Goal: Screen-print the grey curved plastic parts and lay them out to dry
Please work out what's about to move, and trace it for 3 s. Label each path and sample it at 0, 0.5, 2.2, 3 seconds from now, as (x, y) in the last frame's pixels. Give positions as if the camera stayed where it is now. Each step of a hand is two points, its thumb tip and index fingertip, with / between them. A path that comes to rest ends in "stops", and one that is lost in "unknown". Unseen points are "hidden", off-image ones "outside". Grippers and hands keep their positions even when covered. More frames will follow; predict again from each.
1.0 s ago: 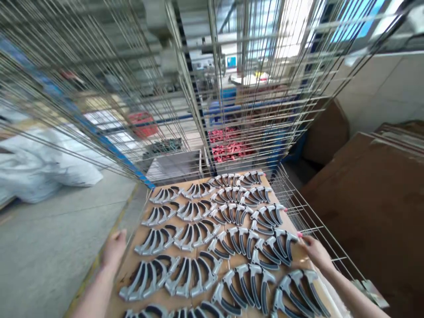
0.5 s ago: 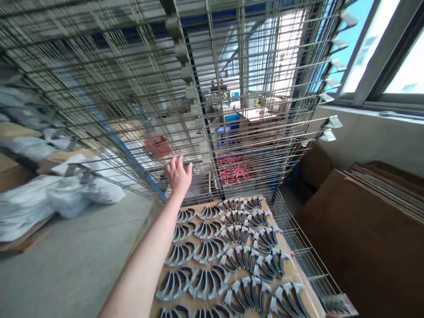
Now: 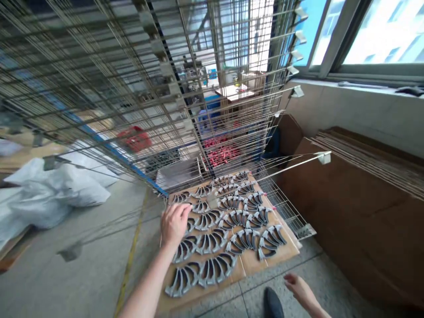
hinged wire rack shelf: (202, 196) (217, 232) (280, 198) hidden
large flat cardboard sheet: (364, 225) (364, 225) (364, 225) (351, 206)
left hand: (191, 208)/(190, 207) (218, 270)/(218, 272) (366, 217)/(363, 212) (365, 177)/(372, 175)
right hand: (287, 285)/(283, 283) (247, 286)/(242, 278) outside outside

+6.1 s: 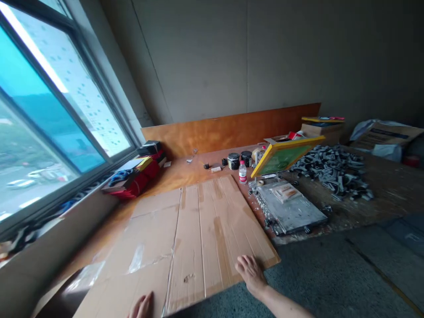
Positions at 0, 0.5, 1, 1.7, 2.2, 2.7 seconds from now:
large flat cardboard sheet: (182, 247) (205, 210) (247, 183) hidden hidden hidden
pile of grey curved plastic parts: (331, 170) (331, 170) (331, 170) (331, 170) (317, 168) (320, 168)
right hand: (241, 270)/(236, 268) (258, 273)/(254, 262) (355, 209)/(350, 205) (365, 153)/(363, 155) (343, 143)/(342, 147) (332, 143)/(329, 148)

